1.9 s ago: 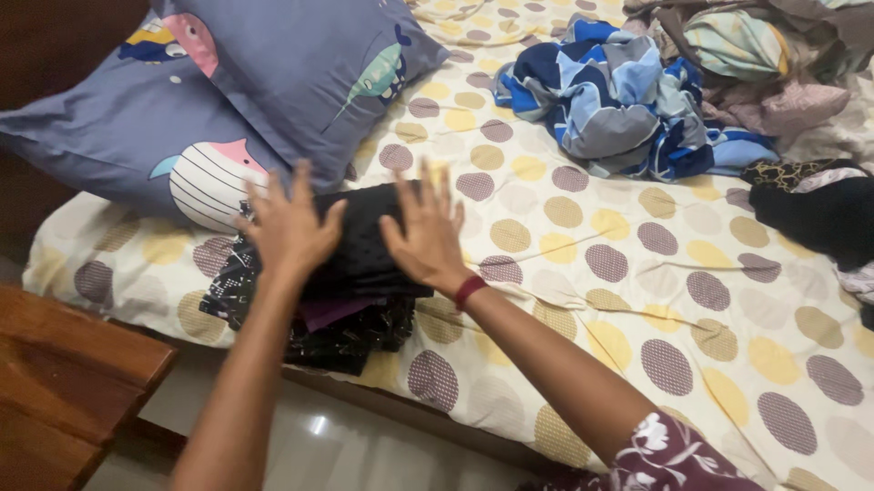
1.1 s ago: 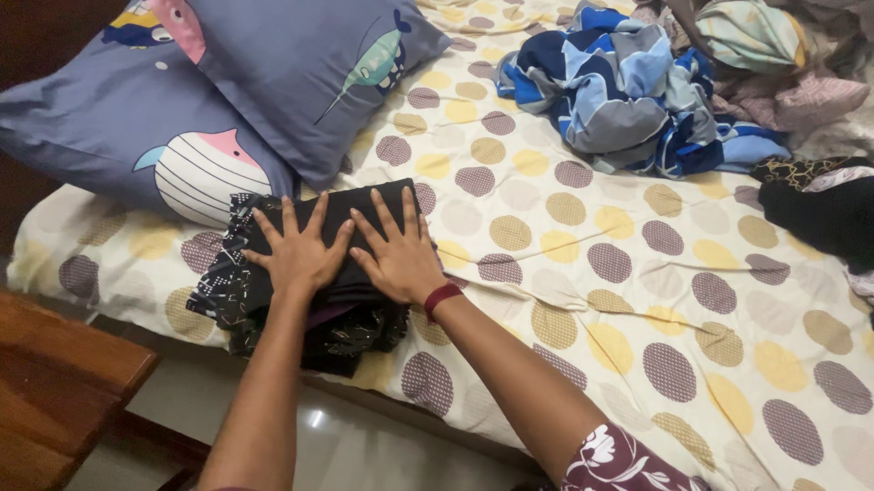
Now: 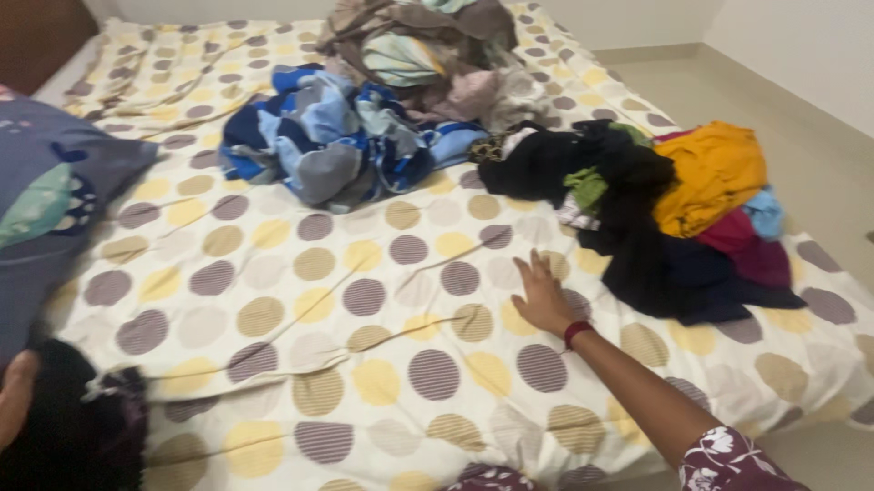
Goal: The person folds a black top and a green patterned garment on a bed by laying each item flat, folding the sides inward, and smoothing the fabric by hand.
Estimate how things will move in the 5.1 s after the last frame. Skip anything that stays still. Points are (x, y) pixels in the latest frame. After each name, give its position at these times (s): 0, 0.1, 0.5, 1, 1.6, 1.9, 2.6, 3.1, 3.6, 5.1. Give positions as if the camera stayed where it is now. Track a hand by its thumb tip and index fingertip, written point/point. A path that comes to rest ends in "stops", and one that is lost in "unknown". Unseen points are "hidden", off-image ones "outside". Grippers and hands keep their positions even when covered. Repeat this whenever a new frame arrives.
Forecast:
black short-sleeved top: (628, 225) (628, 225) (636, 217) (629, 227) (590, 311) (559, 330) (532, 356) (501, 324) (485, 328) (428, 256)
right hand: (512, 299)/(515, 258) (543, 290)/(548, 253) (607, 289)/(617, 268) (620, 283)/(616, 280) (550, 353)/(546, 358) (582, 304)/(605, 293) (491, 310)/(489, 282) (473, 346)/(482, 326) (525, 315)/(530, 289) (596, 153)/(581, 143)

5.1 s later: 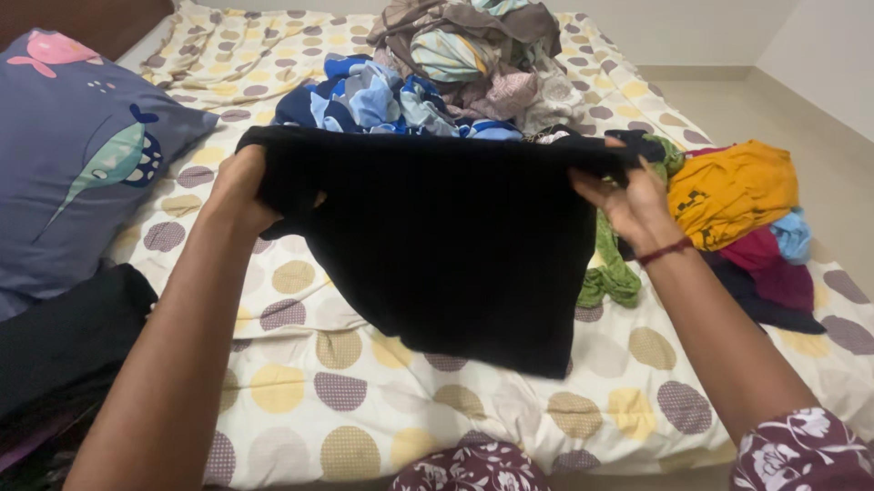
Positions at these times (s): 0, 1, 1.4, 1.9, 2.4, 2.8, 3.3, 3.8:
black short-sleeved top: (451, 239) (430, 254) (433, 299) (427, 243) (423, 80) (430, 234) (441, 277) (448, 288)
left hand: (277, 144)/(287, 142) (305, 303)/(306, 293) (287, 391)/(285, 384) (281, 176)/(289, 176) (198, 26)/(204, 16) (259, 284)/(287, 264) (284, 382)/(312, 374) (322, 328)/(307, 324)
right hand: (619, 159)/(606, 149) (602, 258)/(586, 257) (610, 316)/(594, 326) (589, 183)/(570, 178) (664, 65)/(646, 55) (594, 266)/(585, 250) (631, 330)/(615, 324) (532, 329)/(525, 321)

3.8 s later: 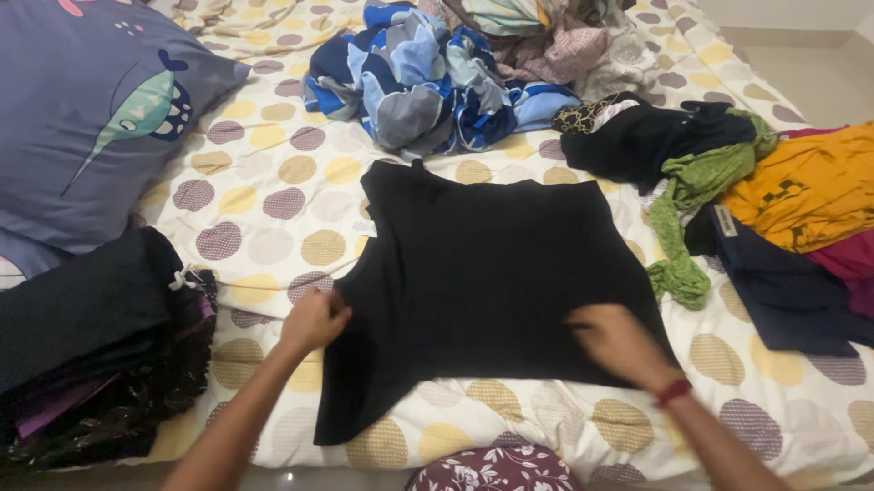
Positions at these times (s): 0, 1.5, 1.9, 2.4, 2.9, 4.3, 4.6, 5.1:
green patterned garment: (686, 188) (686, 188) (686, 188) (686, 188) (688, 207) stops
left hand: (349, 315)/(334, 309) (407, 326)/(388, 284) (431, 311)/(407, 283) (406, 305)/(393, 277) (406, 306)/(393, 276) (385, 332)/(383, 301) (393, 371)/(395, 322) (363, 331)/(374, 328)
right hand: (581, 336)/(572, 325) (581, 312)/(599, 283) (559, 306)/(579, 278) (624, 286)/(625, 263) (726, 306)/(742, 312) (635, 317)/(661, 295) (603, 307)/(631, 280) (405, 430)/(373, 400)

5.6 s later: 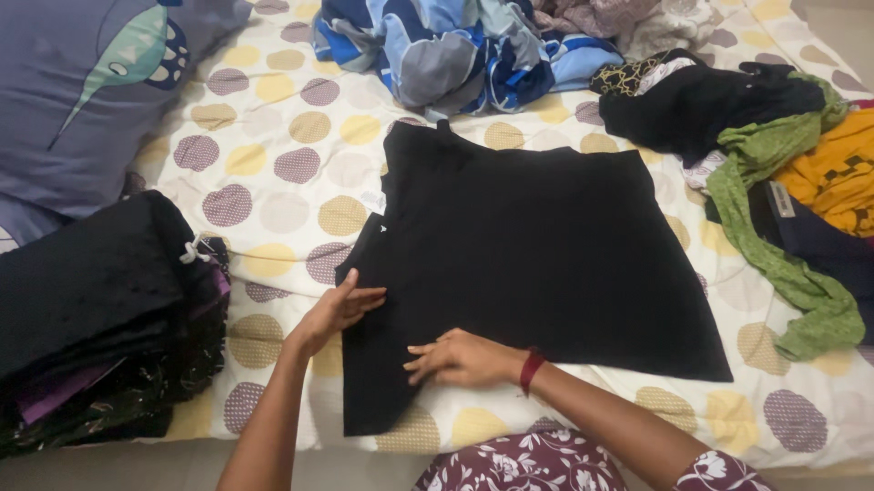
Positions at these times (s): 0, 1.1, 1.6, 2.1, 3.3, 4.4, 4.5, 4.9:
black short-sleeved top: (519, 259) (519, 251) (511, 250) (515, 241) (511, 293) (506, 272) stops
left hand: (355, 271)/(382, 292) (367, 283)/(356, 283) (365, 285)/(355, 285) (347, 272)/(340, 274) (385, 213)/(365, 207) (387, 212)/(381, 214) (386, 210)/(382, 214) (375, 209)/(379, 211)
right hand: (435, 381)/(425, 376) (632, 372)/(631, 343) (691, 373)/(680, 349) (724, 339)/(709, 336) (557, 239)/(562, 219) (444, 131)/(441, 128) (424, 141)/(424, 133) (407, 137)/(408, 116)

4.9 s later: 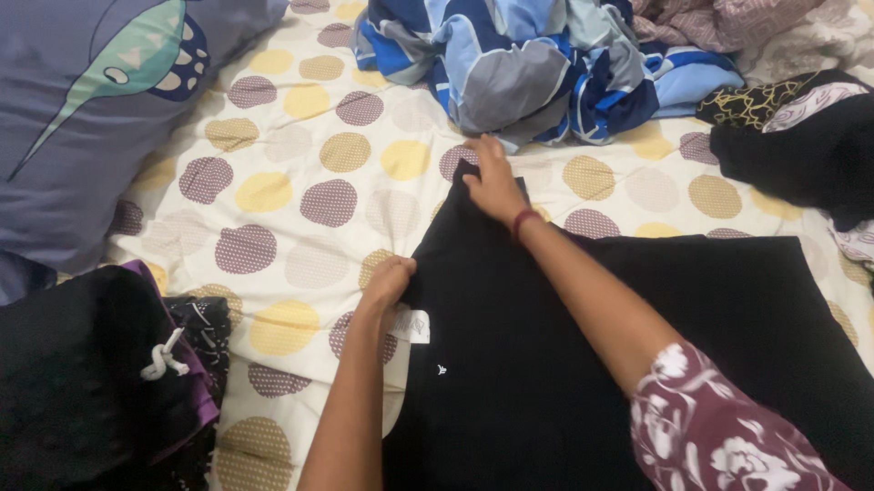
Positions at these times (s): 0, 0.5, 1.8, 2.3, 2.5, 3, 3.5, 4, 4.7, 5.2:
black short-sleeved top: (580, 368) (589, 370) (634, 385) stops
left hand: (416, 266)/(420, 267) (413, 266)/(418, 271) (513, 291)/(504, 247) (505, 292)/(497, 248) (503, 291)/(495, 247) (501, 290)/(493, 246) (502, 288)/(493, 244) (500, 288)/(491, 245) (503, 289)/(494, 246) (508, 292)/(499, 249)
right hand: (464, 177)/(467, 151) (474, 227)/(488, 189) (766, 263)/(771, 238) (779, 250)/(799, 240) (646, 326)/(657, 283) (795, 310)/(820, 279) (608, 311)/(618, 266) (742, 306)/(779, 277) (800, 381)/(837, 346) (543, 247)/(560, 223)

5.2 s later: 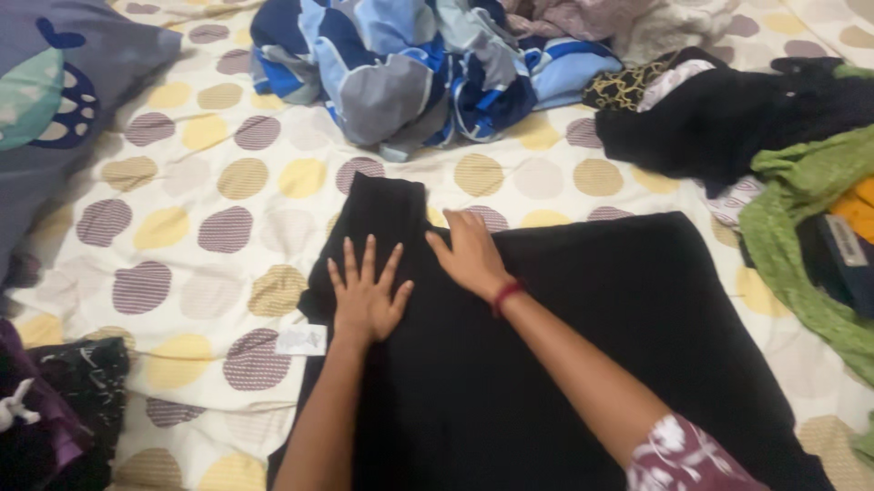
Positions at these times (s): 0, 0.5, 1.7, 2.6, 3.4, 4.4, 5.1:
black short-sleeved top: (526, 361) (520, 357) (539, 373) (529, 367) (533, 367) (540, 367) (522, 367)
left hand: (410, 284)/(397, 244) (330, 227)/(346, 230) (337, 280)/(343, 283) (328, 269)/(328, 277) (328, 267)/(329, 276) (344, 247)/(322, 247) (320, 261)/(298, 263)
right hand: (432, 236)/(449, 211) (407, 211)/(431, 196) (366, 332)/(374, 283) (660, 227)/(645, 207) (702, 233)/(693, 227) (658, 224)/(645, 210) (563, 274)/(574, 234)

